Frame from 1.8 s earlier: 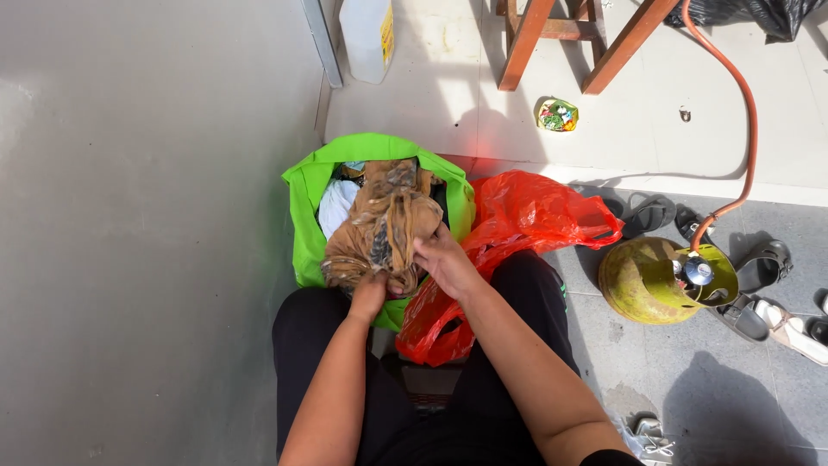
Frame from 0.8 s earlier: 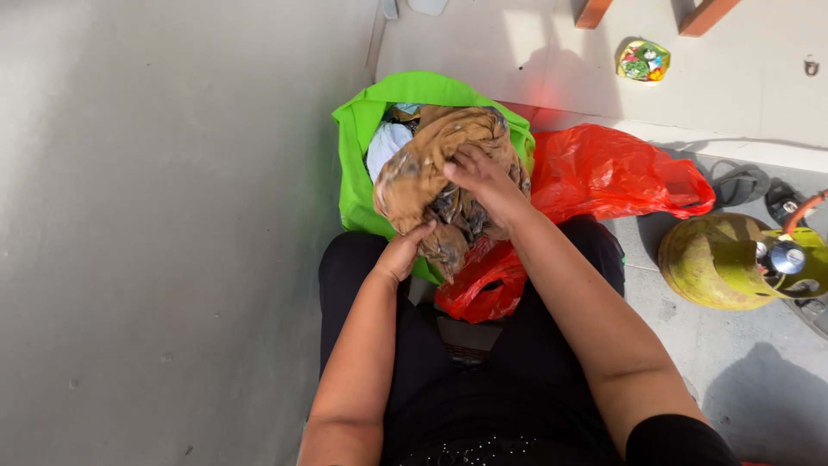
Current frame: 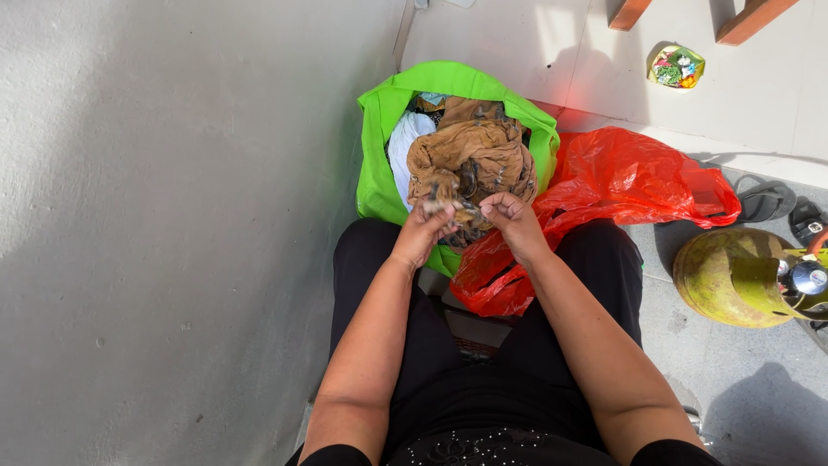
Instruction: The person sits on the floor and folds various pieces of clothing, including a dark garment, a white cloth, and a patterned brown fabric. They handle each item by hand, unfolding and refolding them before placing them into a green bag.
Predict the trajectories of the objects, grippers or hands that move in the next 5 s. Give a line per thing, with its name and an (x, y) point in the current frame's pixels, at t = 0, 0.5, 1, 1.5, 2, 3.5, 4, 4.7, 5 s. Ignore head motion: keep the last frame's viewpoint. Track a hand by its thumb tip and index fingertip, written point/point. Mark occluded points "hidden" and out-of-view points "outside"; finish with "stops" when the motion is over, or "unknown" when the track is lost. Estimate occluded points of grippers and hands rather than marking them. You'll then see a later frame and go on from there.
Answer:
left hand: (450, 209)/(443, 197) (436, 199)/(427, 182) (474, 206)/(451, 185) (393, 176)/(408, 182) (389, 176)/(400, 164) (340, 189)/(344, 188) (392, 184)/(366, 177) (382, 175)/(392, 177) (333, 178)/(340, 176)
right hand: (481, 205)/(481, 203) (511, 190)/(510, 191) (526, 180)/(517, 186) (589, 162)/(574, 171) (599, 162)/(581, 171) (598, 167)/(578, 156) (563, 172)/(594, 154) (539, 192)/(542, 178) (608, 177)/(620, 169)

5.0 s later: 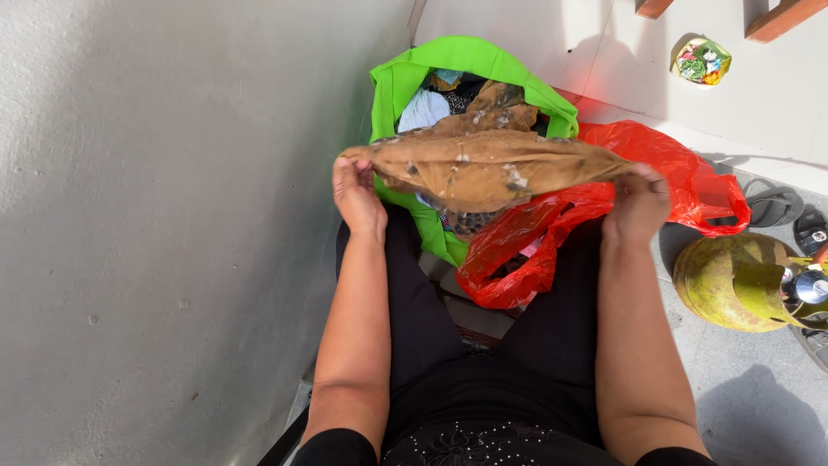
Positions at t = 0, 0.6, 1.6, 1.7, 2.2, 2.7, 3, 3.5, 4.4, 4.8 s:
brown patterned garment: (489, 162) (483, 165) (513, 170) (511, 170) (480, 154) (482, 159) (494, 173) (482, 177) (491, 150) (486, 160)
left hand: (341, 159)/(350, 157) (469, 221)/(466, 191) (452, 171)/(459, 179) (434, 165)/(440, 164) (383, 161)/(360, 158) (466, 208)/(458, 190) (468, 189)/(459, 171) (438, 182)/(451, 177) (361, 144)/(375, 149) (448, 183)/(458, 183)
right hand: (626, 176)/(639, 168) (504, 192)/(506, 187) (487, 210)/(515, 187) (505, 207)/(516, 189) (563, 183)/(580, 166) (499, 193)/(503, 189) (552, 177)/(550, 166) (488, 203)/(500, 188) (626, 156)/(643, 153) (490, 207)/(505, 172)

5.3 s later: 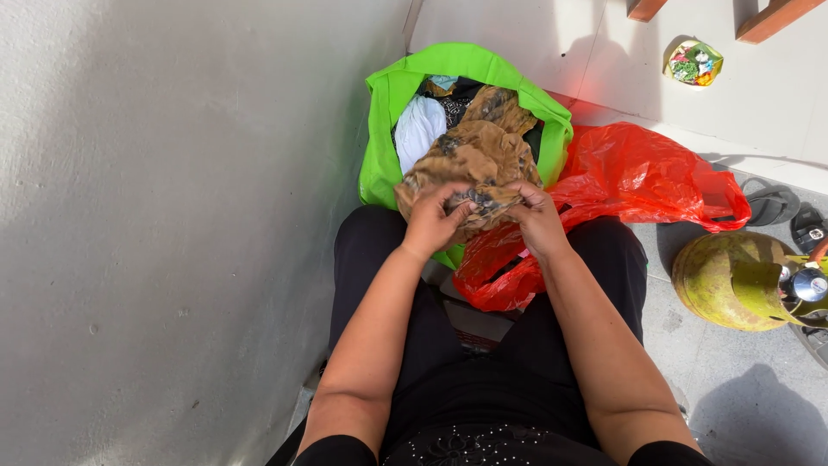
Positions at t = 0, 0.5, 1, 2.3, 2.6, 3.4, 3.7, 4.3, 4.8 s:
brown patterned garment: (475, 163) (478, 170) (483, 170) (471, 170) (470, 173) (477, 176) (473, 172) (472, 182) (470, 175)
left hand: (475, 208)/(468, 190) (468, 195)/(472, 187) (413, 180)/(405, 170) (384, 187)/(365, 174) (477, 226)/(474, 196) (411, 178)/(398, 169) (466, 202)/(470, 183) (437, 189)/(452, 172) (425, 186)/(451, 187)
right hand: (499, 207)/(501, 194) (515, 186)/(523, 190) (554, 172)/(554, 174) (565, 174)/(571, 170) (511, 197)/(514, 186) (545, 186)/(550, 178) (548, 199)/(545, 188) (479, 226)/(484, 216) (500, 214)/(498, 208)

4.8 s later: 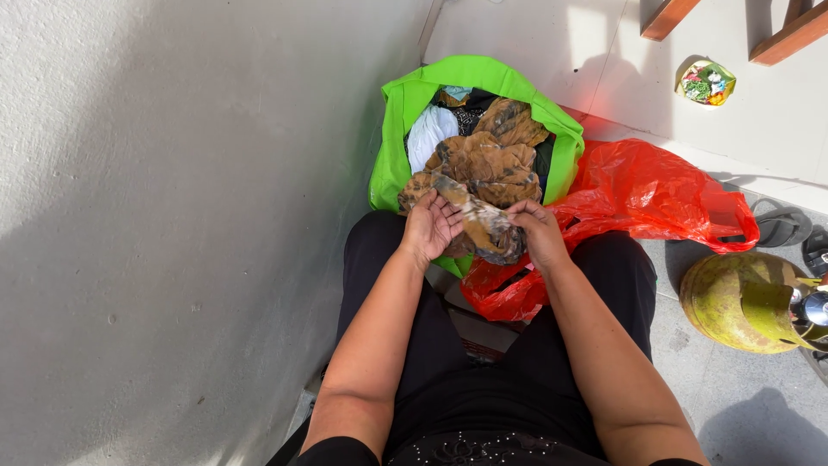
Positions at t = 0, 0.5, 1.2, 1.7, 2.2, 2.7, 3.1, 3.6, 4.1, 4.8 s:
brown patterned garment: (479, 179) (479, 174) (477, 175) (477, 173) (478, 172) (488, 172) (499, 177) (488, 176) (489, 179) (483, 182)
left hand: (433, 189)/(459, 191) (472, 196)/(470, 187) (474, 193)/(473, 185) (469, 190)/(485, 170) (488, 209)/(491, 174) (481, 220)/(464, 235) (453, 192)/(426, 168) (457, 185)/(458, 179) (441, 200)/(452, 171) (475, 193)/(482, 209)
right hand: (507, 218)/(505, 213) (503, 205)/(507, 193) (535, 194)/(550, 184) (505, 205)/(516, 188) (532, 185)/(538, 179) (630, 170)/(638, 169) (644, 167)/(656, 168) (532, 192)/(552, 177) (548, 193)/(550, 194) (501, 230)/(503, 211)

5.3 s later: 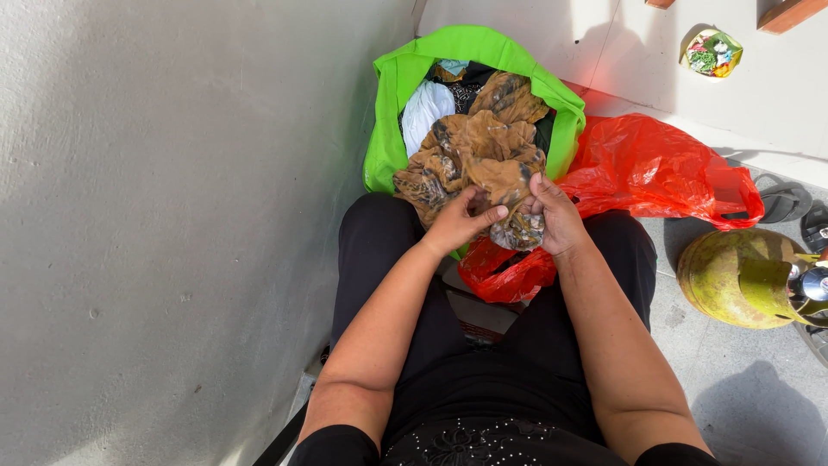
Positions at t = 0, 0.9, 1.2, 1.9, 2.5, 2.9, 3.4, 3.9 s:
left hand: (507, 209)/(490, 198) (476, 198)/(472, 160) (479, 205)/(473, 157) (405, 171)/(385, 140) (421, 172)/(413, 147) (487, 224)/(484, 205) (441, 184)/(429, 167) (453, 205)/(451, 180)
right hand: (536, 173)/(526, 184) (519, 201)/(522, 191) (523, 192)/(527, 179) (591, 173)/(604, 155) (573, 175)/(589, 160) (508, 217)/(507, 206) (522, 186)/(553, 165) (484, 203)/(484, 192)

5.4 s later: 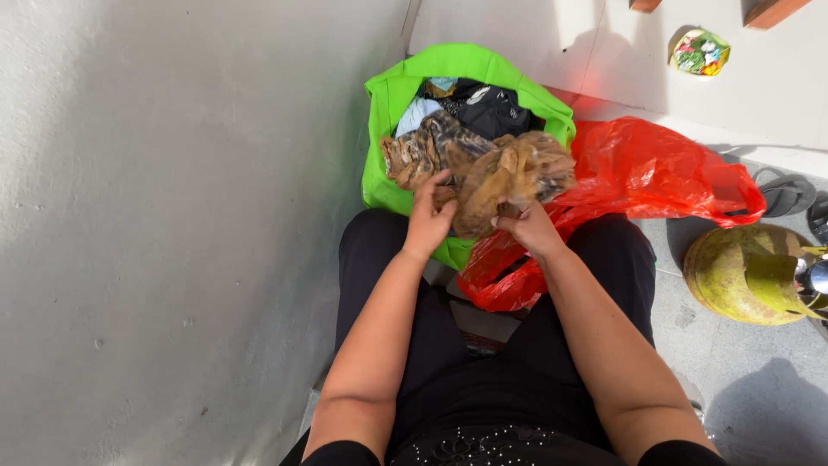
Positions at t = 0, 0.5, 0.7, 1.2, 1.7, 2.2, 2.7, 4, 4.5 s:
brown patterned garment: (481, 171) (480, 168) (478, 176) (474, 175) (474, 176) (474, 172) (472, 170) (475, 177) (464, 177)
left hand: (454, 203)/(449, 171) (440, 175)/(457, 185) (446, 192)/(441, 186) (475, 217)/(471, 207) (446, 218)/(453, 178) (464, 197)/(471, 191) (475, 198)/(472, 193) (428, 184)/(429, 154) (490, 225)/(465, 207)
right hand: (492, 225)/(495, 202) (486, 235)/(477, 234) (456, 263)/(441, 254) (475, 213)/(480, 197) (481, 208)/(499, 174) (507, 204)/(514, 200) (510, 207)/(521, 196) (478, 219)/(487, 192) (507, 186)/(510, 185)

